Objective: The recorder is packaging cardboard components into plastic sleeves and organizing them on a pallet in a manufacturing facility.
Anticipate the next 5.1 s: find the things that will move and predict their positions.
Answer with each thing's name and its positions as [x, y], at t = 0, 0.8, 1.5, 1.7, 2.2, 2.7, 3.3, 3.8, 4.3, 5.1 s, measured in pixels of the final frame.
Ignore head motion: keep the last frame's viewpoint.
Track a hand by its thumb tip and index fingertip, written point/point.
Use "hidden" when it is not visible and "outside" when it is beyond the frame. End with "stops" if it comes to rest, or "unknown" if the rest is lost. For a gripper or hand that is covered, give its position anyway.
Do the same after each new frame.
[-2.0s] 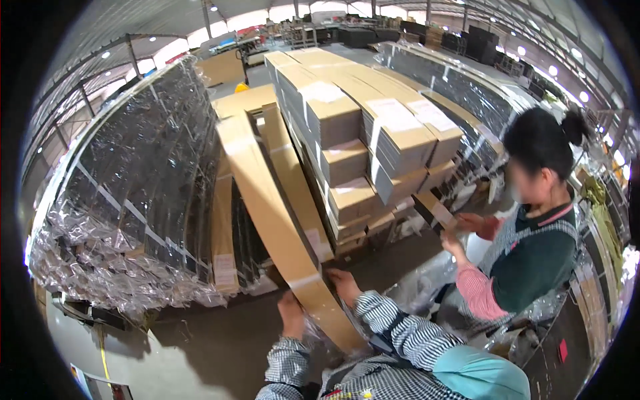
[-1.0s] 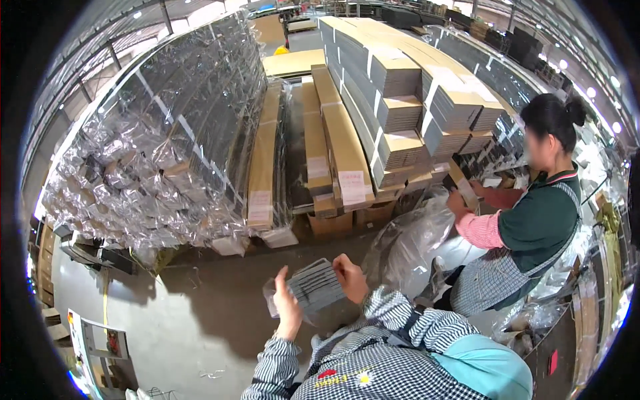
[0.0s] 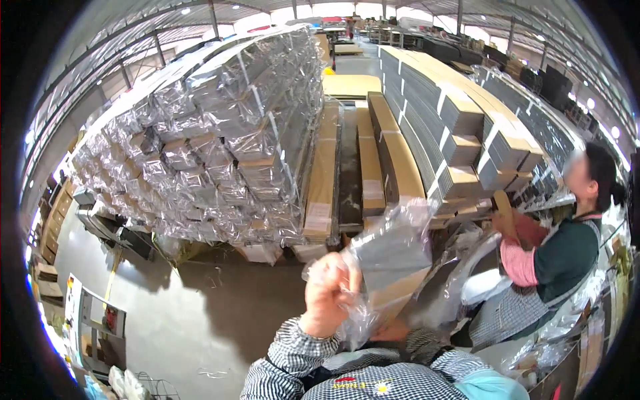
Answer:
long strapped cardboard bundle: [394, 275] [318, 171] [317, 153] stops
long strapped cardboard bundle: [397, 152] [397, 152] [397, 152] [397, 152] [397, 152] [397, 152] [400, 188] [402, 193] [389, 174] [392, 269]
clear plastic sleeve: [392, 260] [318, 176] [319, 158] stops
clear plastic sleeve: hidden [299, 265] [357, 293] [381, 295] [424, 288] [429, 300] [420, 274] [413, 279] hidden hidden
left hand: [334, 265]/[344, 283] [288, 263]/[282, 253] [341, 284]/[331, 239] [364, 284]/[354, 246] [402, 285]/[403, 275] [383, 292]/[389, 306] [396, 258]/[398, 260] [390, 250]/[391, 252] [389, 249]/[393, 248] [366, 275]/[362, 265]
right hand: [372, 343]/[361, 326] [330, 180]/[330, 174] [390, 279]/[392, 265] [385, 301]/[389, 293] [432, 274]/[429, 263] [462, 296]/[456, 301] [437, 255]/[437, 255] [434, 250]/[433, 248] [495, 215]/[502, 203] [411, 265]/[407, 264]

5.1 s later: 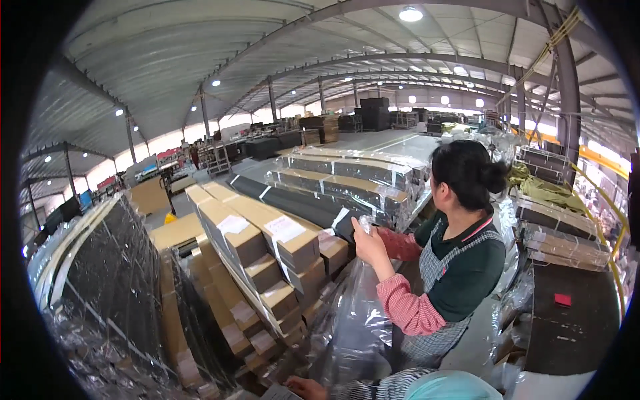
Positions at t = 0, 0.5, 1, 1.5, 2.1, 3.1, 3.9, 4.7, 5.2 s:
long strapped cardboard bundle: [280, 392] [244, 382] [213, 370] [192, 308] [163, 318] stops
long strapped cardboard bundle: hidden hidden hidden [228, 271] [224, 283] [233, 336] [236, 317] [252, 302] [236, 305]
clear plastic sleeve: hidden hidden [185, 335] [193, 312] [167, 321] stops
clear plastic sleeve: hidden hidden hidden hidden [219, 390] outside [294, 384] [316, 387] [290, 388]
left hand: outside outside/[243, 395] [124, 388]/[112, 363] outside [214, 395]/[212, 389] outside [275, 380]/[275, 380] [293, 381]/[294, 379] [267, 387]/[262, 380]
right hand: [292, 381]/[289, 382] [289, 384]/[285, 384] outside/[291, 398] [194, 283]/[198, 283] [244, 327]/[244, 309] [321, 396]/[327, 399] [302, 359]/[302, 358] [326, 368]/[324, 371] [298, 361]/[292, 364]

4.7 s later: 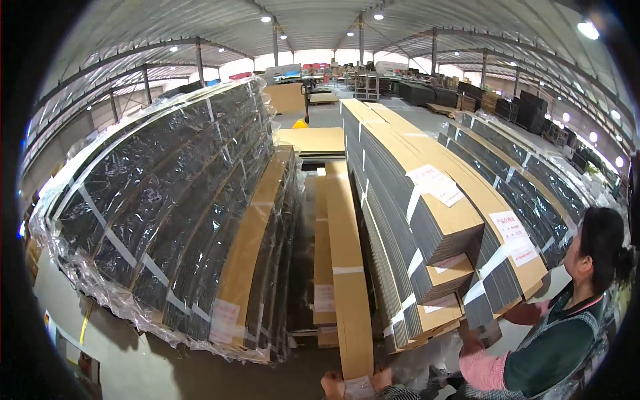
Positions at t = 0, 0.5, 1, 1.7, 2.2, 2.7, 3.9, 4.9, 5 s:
long strapped cardboard bundle: [347, 270] [335, 280] outside [281, 324] [205, 236] [213, 248] stops
clear plastic sleeve: [357, 388] [338, 394] outside [279, 288] [208, 242] [217, 253] stops
bunch of clear plastic sleeves: hidden hidden hidden hidden hidden [433, 389] outside outside outside
left hand: [339, 374]/[342, 371] [316, 384]/[314, 374] outside [129, 390]/[134, 353] [211, 381]/[230, 376] outside outside/[213, 393] [255, 399]/[252, 394] outside/[256, 398]
right hand: [374, 365]/[370, 367] [360, 358]/[352, 356] [337, 399]/[337, 396] outside/[318, 387] [220, 214]/[213, 216] outside outside/[286, 383] outside outside

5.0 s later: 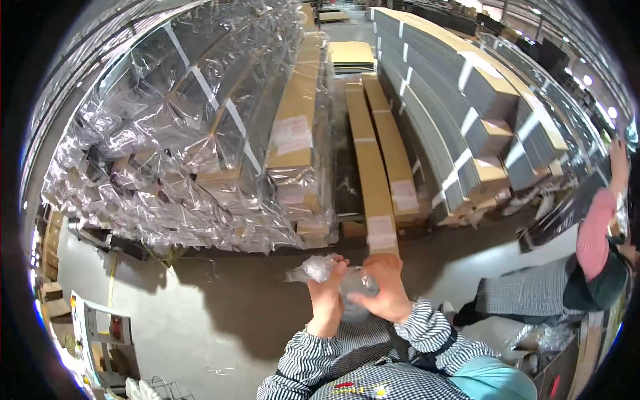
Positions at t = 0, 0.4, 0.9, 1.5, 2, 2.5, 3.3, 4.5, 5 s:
long strapped cardboard bundle: [370, 165] [370, 165] [370, 165] [370, 165] [373, 164] [369, 158] [366, 245] hidden [405, 106]
clear plastic sleeve: hidden [366, 317] [365, 299] [384, 269] [377, 262] hidden hidden hidden [408, 64]
bunch of clear plastic sleeves: [335, 280] [324, 289] [318, 283] [324, 267] [348, 251] [344, 266] [331, 305] [301, 296] [286, 332]
left hand: [341, 265]/[336, 260] [340, 294]/[337, 292] [348, 283]/[354, 289] [363, 270]/[365, 268] [358, 256]/[357, 244] [369, 268]/[374, 258] [336, 301]/[334, 285] [309, 304]/[315, 293] [240, 271]/[239, 245]
right hand: [359, 290]/[367, 265] [387, 287]/[384, 289] [397, 284]/[394, 295] [405, 265]/[402, 264] [402, 245]/[403, 244] [421, 240]/[417, 242] [387, 284]/[390, 276] [392, 284]/[397, 264] [379, 256]/[402, 218]

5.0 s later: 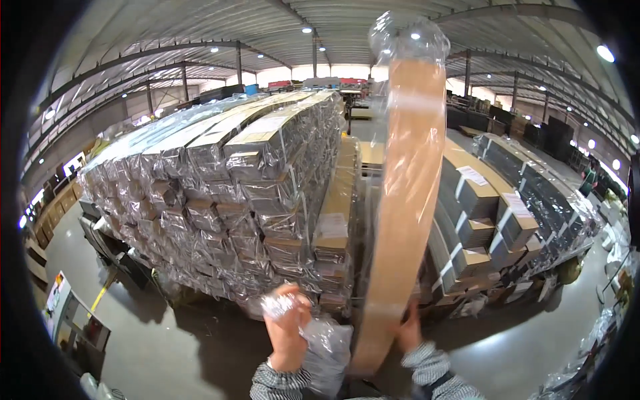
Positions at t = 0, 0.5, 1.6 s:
long strapped cardboard bundle: [405, 215] [331, 192] [353, 191]
clear plastic sleeve: [407, 195] [335, 187] [355, 196]
bunch of clear plastic sleeves: [318, 345] [310, 331] [383, 337]
left hand: [293, 301]/[293, 286] [310, 321]/[304, 315] [377, 324]/[383, 329]
right hand: [382, 321]/[401, 294] [348, 174]/[344, 181] [398, 353]/[409, 335]

